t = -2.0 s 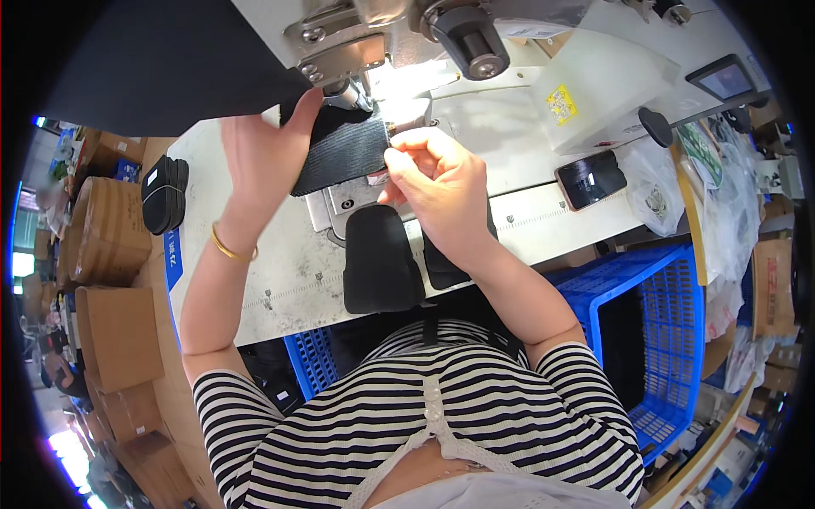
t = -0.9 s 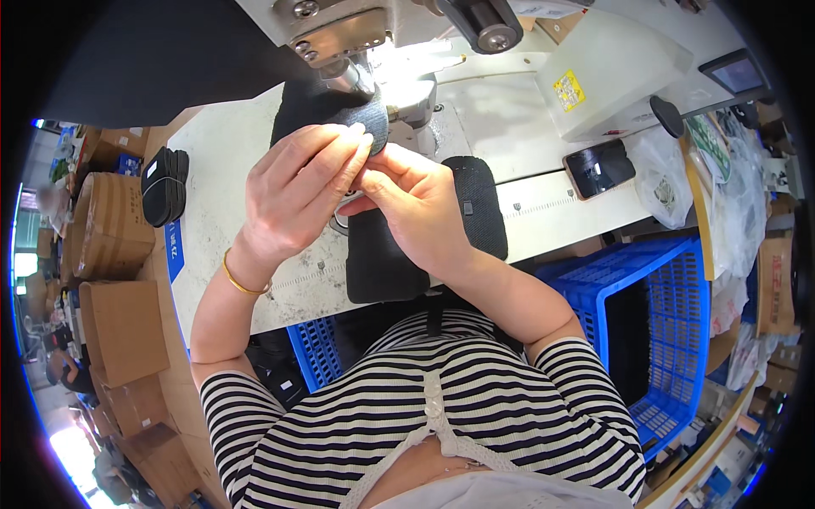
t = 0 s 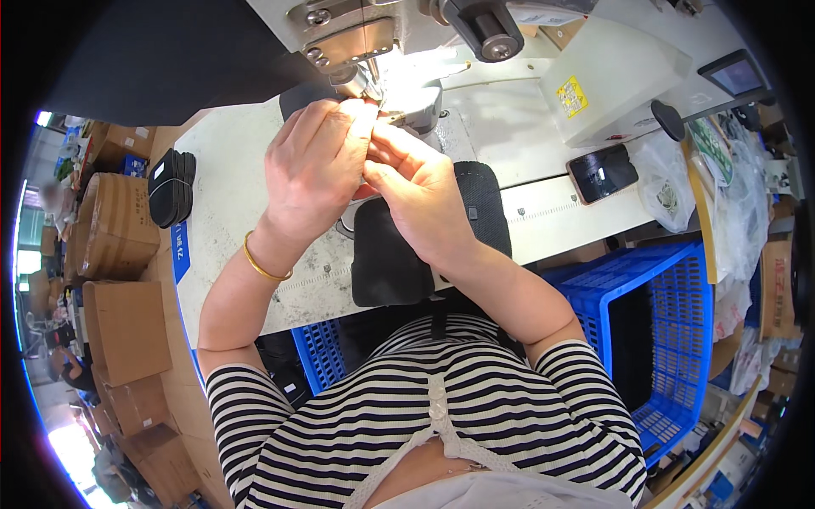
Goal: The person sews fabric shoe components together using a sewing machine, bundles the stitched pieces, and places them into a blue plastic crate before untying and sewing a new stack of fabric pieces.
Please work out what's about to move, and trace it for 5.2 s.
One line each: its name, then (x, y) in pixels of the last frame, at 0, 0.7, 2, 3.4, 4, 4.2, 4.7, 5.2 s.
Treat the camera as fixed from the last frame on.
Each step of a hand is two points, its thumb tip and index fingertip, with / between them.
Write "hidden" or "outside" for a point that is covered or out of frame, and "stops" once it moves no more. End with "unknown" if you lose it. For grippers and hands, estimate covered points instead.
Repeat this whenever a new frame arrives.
black layered fabric shoe tongue: (318, 112) (335, 142) (340, 158) (292, 122) (319, 100) (312, 138) (344, 152) (349, 137)
left hand: (360, 151)/(368, 112) (347, 147)/(367, 122) (366, 213)/(379, 190) (354, 138)/(364, 107) (339, 140)/(353, 108) (291, 149)/(309, 121) (368, 201)/(380, 158) (366, 148)/(374, 111)
right hand: (365, 164)/(348, 116) (364, 160)/(346, 169) (402, 192)/(387, 199) (403, 152)/(392, 164) (400, 165)/(391, 176) (393, 166)/(380, 171) (388, 188)/(372, 183) (392, 156)/(374, 159)

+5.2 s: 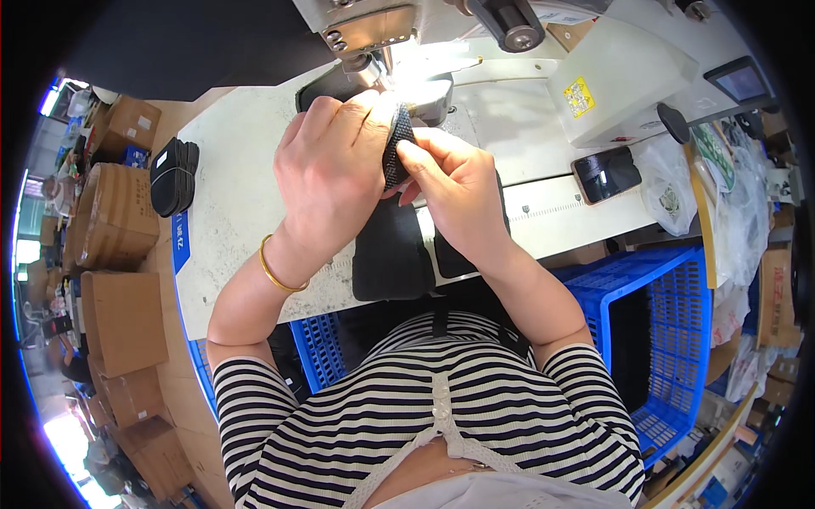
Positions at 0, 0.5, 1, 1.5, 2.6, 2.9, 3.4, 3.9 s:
smooth black fabric piece: (391, 249) (391, 249) (391, 249) (353, 235) (357, 193) (347, 147) (351, 118) (362, 108)
black mesh fabric piece: (461, 232) (461, 232) (464, 217) (507, 174) hidden hidden hidden hidden
left hand: (376, 139)/(386, 102) (288, 118)/(274, 87) (353, 115)/(314, 106) (354, 212)/(339, 191) (353, 178)/(335, 148) (347, 119)/(335, 92) (344, 80)/(343, 70) (366, 157)/(362, 117)
right hand: (402, 148)/(383, 151) (451, 180)/(478, 153) (469, 218)/(495, 185) (532, 184)/(542, 162) (439, 220)/(444, 214) (430, 179)/(419, 177) (416, 146)/(404, 150) (409, 152)/(390, 145)

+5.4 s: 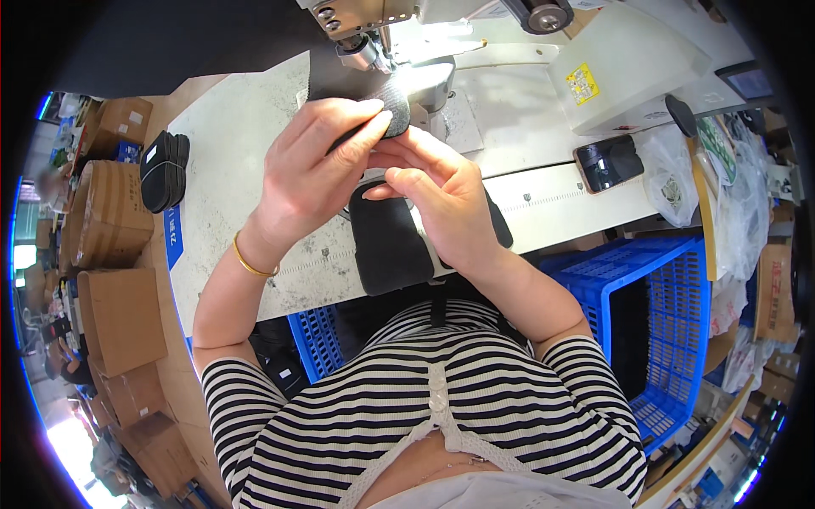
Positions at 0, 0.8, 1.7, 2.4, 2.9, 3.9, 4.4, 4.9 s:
smooth black fabric piece: (353, 102) (343, 83) (331, 94) (351, 127) (347, 135) (294, 98) (291, 100) (338, 92)
left hand: (365, 150)/(381, 117) (346, 122)/(372, 88) (350, 102)/(372, 77) (359, 175)/(379, 140) (377, 188)/(396, 172) (359, 112)/(371, 81) (361, 117)/(372, 76) (349, 110)/(349, 80)
right hand: (393, 172)/(372, 125) (383, 156)/(358, 101) (372, 159)/(365, 95) (402, 174)/(385, 175) (410, 179)/(409, 186) (401, 129)/(386, 140) (394, 138)/(381, 151) (388, 143)/(377, 151)

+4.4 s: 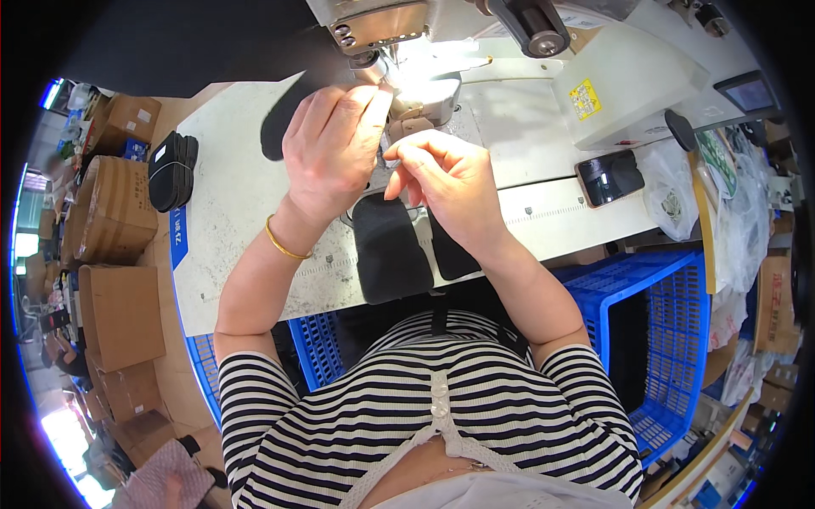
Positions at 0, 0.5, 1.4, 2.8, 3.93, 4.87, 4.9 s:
smooth black fabric piece: (303, 108) (348, 103) (353, 133) (363, 133) hidden hidden hidden
smooth black fabric piece: (391, 249) (391, 249) (391, 249) (391, 249) (378, 223) (344, 176) (344, 172)
black mesh fabric piece: (455, 239) (455, 239) (455, 239) (460, 224) (384, 156) hidden hidden
left hand: (370, 128)/(382, 89) (358, 121)/(359, 92) (368, 176)/(390, 147) (321, 98)/(330, 84) (361, 189)/(356, 166) (341, 152)/(330, 136) (341, 148)/(331, 132)
right hand: (401, 149)/(388, 162) (394, 155)/(384, 162) (392, 159)/(382, 167) (460, 211)/(491, 181) (432, 217)/(416, 203) (425, 221)/(417, 212) (422, 221)/(413, 213)

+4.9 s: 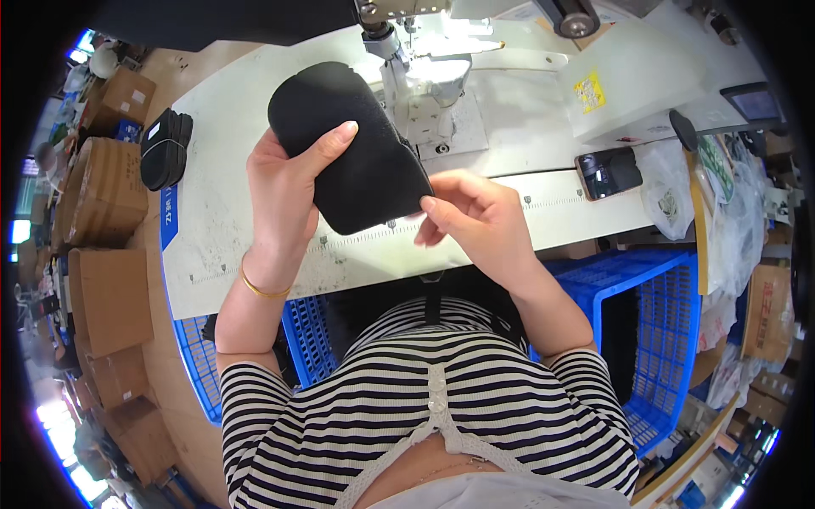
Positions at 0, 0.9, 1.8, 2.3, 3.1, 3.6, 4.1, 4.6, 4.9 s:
smooth black fabric piece: (348, 149) (363, 91) (367, 83) (354, 61) (346, 67) (347, 114) (355, 120) (357, 104) (336, 88)
left hand: (345, 125)/(335, 109) (336, 58)/(294, 24) (368, 140)/(390, 107) (371, 107)/(389, 73) (374, 109)/(391, 78) (370, 143)/(397, 105) (380, 186)/(403, 163) (388, 146)/(405, 121) (385, 127)/(399, 101)
right hand: (424, 204)/(415, 196) (406, 124)/(407, 142) (399, 157)/(378, 112) (379, 142)/(371, 84) (392, 152)/(382, 91) (402, 158)/(382, 133) (418, 168)/(406, 180) (427, 132)/(408, 151) (424, 104)/(407, 129)

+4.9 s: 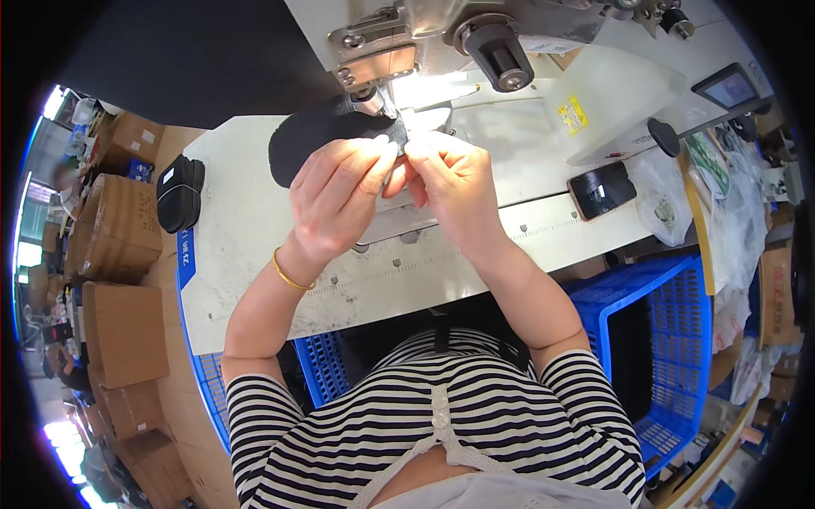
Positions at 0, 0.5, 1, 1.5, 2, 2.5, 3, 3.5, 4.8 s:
smooth black fabric piece: (331, 143) (317, 136) (355, 136) (356, 151) (346, 170) (362, 162) (355, 147) (363, 153) (339, 240)
left hand: (378, 174)/(387, 150) (365, 139)/(375, 122) (376, 135)/(368, 115) (347, 160)/(369, 128) (357, 175)/(386, 144) (380, 202)/(398, 161) (376, 167)/(388, 138) (400, 183)/(358, 133) (328, 238)/(317, 205)
right hand: (410, 149)/(398, 174) (411, 166)/(393, 177) (395, 185)/(379, 195) (383, 164)/(378, 164) (368, 183)/(378, 198) (403, 187)/(409, 210) (392, 166)/(383, 188) (405, 169)/(391, 167) (409, 275)/(404, 262)

